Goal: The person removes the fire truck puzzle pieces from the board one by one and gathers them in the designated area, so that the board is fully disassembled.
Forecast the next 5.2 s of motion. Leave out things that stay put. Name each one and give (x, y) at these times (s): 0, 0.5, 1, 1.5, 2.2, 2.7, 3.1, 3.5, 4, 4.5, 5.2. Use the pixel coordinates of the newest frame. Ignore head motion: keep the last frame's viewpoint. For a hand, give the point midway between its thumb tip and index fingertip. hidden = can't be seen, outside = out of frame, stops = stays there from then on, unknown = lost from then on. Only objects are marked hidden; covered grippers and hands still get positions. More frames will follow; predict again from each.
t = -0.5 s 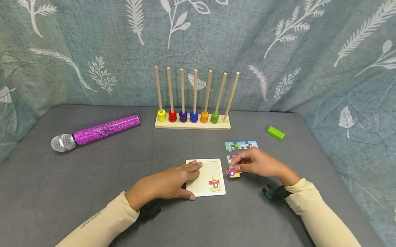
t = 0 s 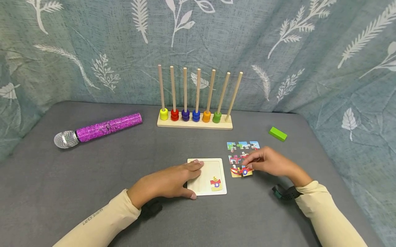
right hand: (237, 165) (241, 165) (240, 162) (233, 164) (218, 168) (209, 168) (207, 170) (207, 171) (206, 172) (205, 172) (206, 175)

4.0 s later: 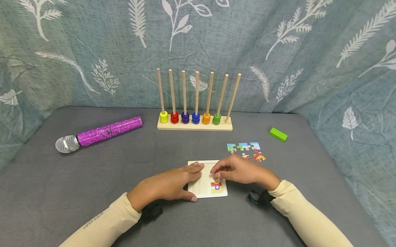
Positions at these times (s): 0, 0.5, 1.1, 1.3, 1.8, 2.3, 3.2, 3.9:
red and yellow fire truck corner puzzle piece: (217, 186) (217, 186) (217, 186) (217, 186) (216, 187) (223, 179) (249, 170) (261, 168)
right hand: (206, 174) (205, 174) (206, 177) (206, 179) (207, 181) (212, 172) (237, 164) (249, 163)

